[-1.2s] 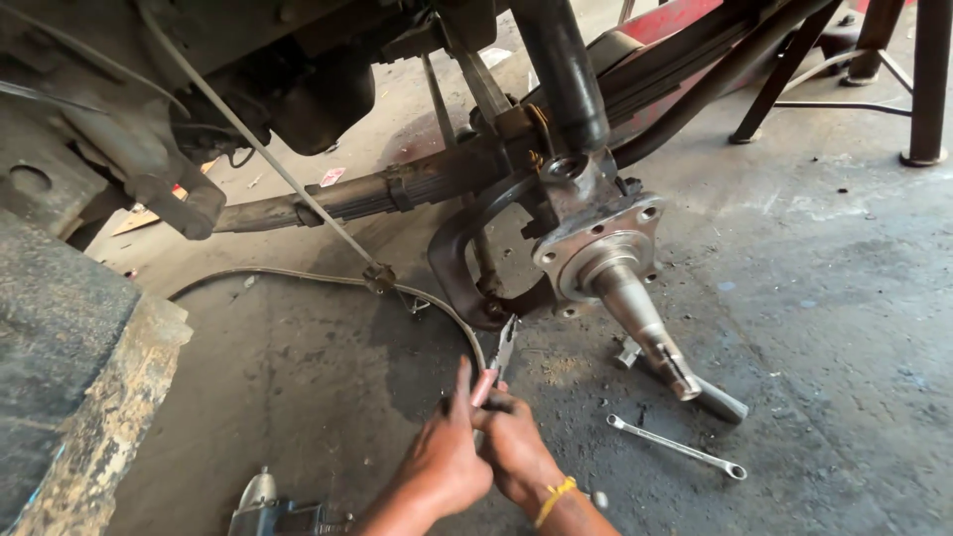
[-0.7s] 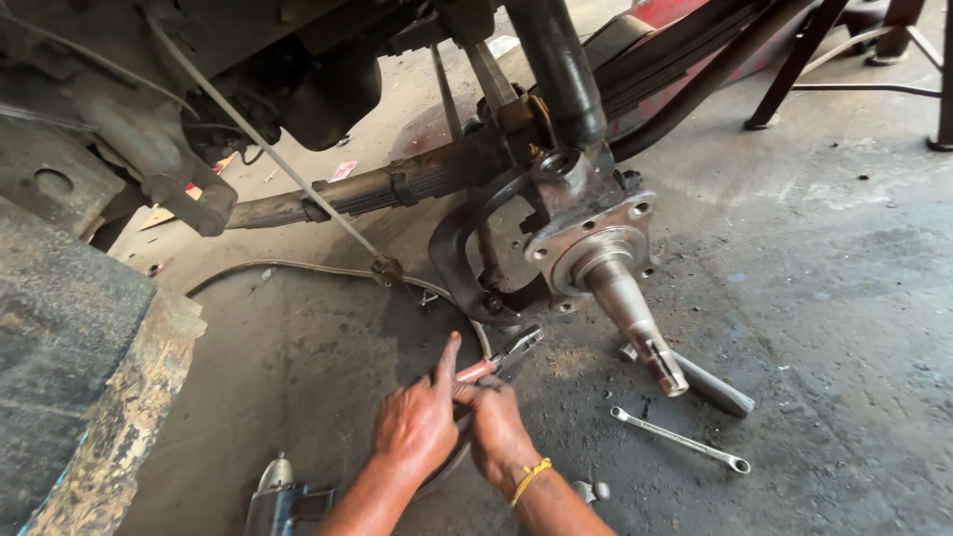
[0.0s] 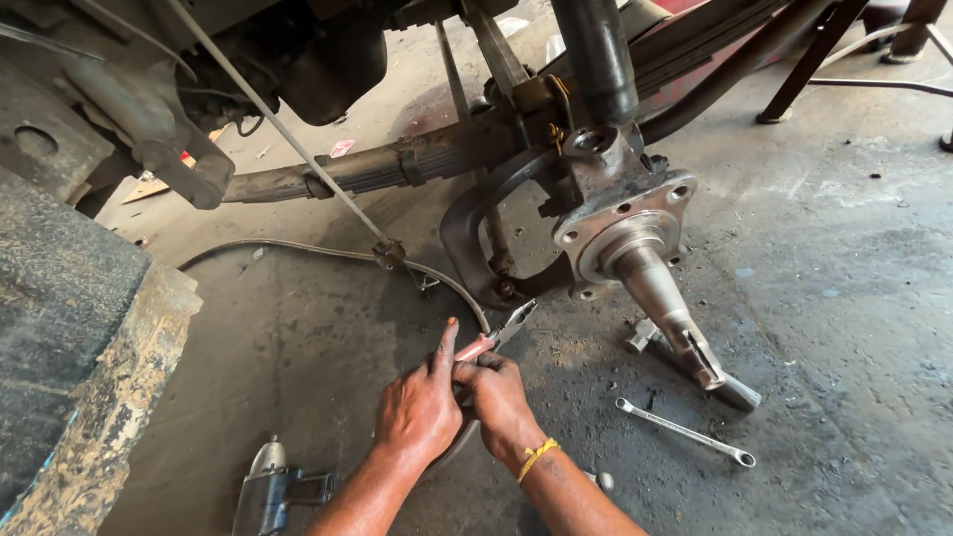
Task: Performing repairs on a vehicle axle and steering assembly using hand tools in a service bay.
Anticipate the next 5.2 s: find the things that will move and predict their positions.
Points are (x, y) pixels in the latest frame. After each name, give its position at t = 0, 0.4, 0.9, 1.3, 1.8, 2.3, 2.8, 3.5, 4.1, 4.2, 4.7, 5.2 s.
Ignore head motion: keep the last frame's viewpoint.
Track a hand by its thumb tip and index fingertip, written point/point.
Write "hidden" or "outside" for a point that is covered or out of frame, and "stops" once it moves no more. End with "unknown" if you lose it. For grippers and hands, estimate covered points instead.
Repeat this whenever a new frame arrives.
red-handled pliers: (490, 341) (484, 339) (482, 324) (481, 325) (486, 328) (484, 322) (487, 316) (489, 323) stops
ball-peen hammer: (599, 482) (599, 482) (589, 490) (581, 496) hidden hidden (585, 499) (590, 370) (588, 379) (570, 356) stops
left hand: (446, 389)/(446, 319) (444, 402)/(419, 318) (426, 362)/(422, 305) (421, 357)/(423, 329) (420, 366)/(426, 338) (427, 341)/(444, 303) (472, 338)/(444, 305) (469, 340)/(443, 310) (469, 341)/(441, 311) (467, 342)/(441, 311) (465, 342)/(442, 313) (442, 350)/(443, 316)
right hand: (456, 368)/(450, 366) (452, 358)/(448, 363) (465, 361)/(455, 365) (585, 501)/(624, 488) (461, 322)/(452, 342) (471, 313)/(450, 330) (594, 506)/(605, 514) (566, 371)/(564, 377) (558, 369)/(562, 371) (554, 364)/(556, 369) (545, 363)/(549, 369) (552, 365)/(558, 368)

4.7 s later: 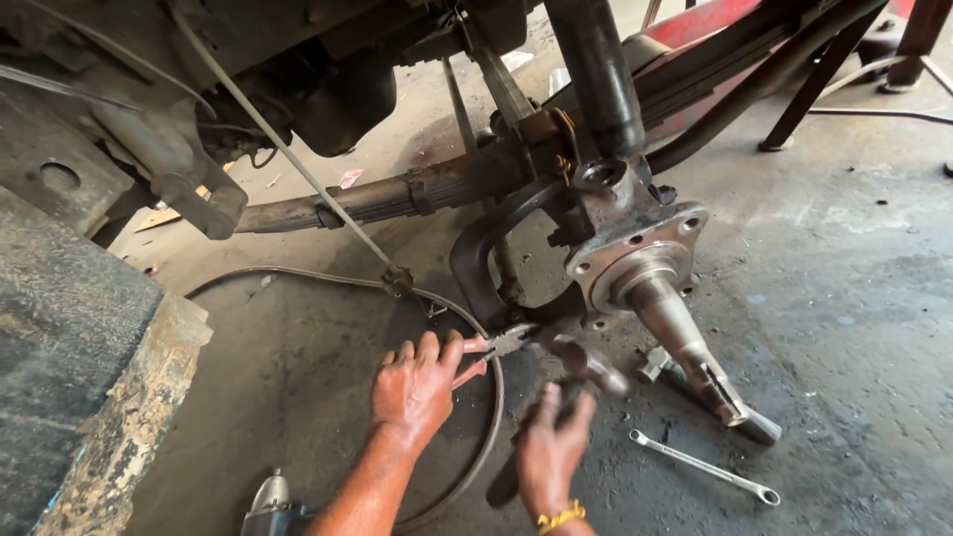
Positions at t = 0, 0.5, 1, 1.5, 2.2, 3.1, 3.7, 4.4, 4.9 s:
red-handled pliers: (491, 345) (493, 348) (493, 385) (459, 511) (594, 422) (545, 358) (546, 350) (558, 348) (741, 448)
ball-peen hammer: (572, 387) (575, 383) (620, 427) (636, 482) hidden (578, 483) stops
left hand: (471, 366)/(447, 336) (447, 374)/(449, 340) (444, 404)/(453, 349) (442, 522)/(431, 482) (560, 422)/(553, 422) (550, 351)/(556, 352) (565, 343)/(561, 354) (578, 352)/(582, 358) (744, 459)/(752, 494)
right hand: (552, 387)/(556, 393) (559, 389)/(565, 392) (604, 441)/(610, 452) (626, 508)/(654, 512) (588, 490)/(599, 456) (590, 436)/(569, 381) (592, 436)/(586, 411) (605, 415)/(590, 389) (795, 526)/(802, 522)

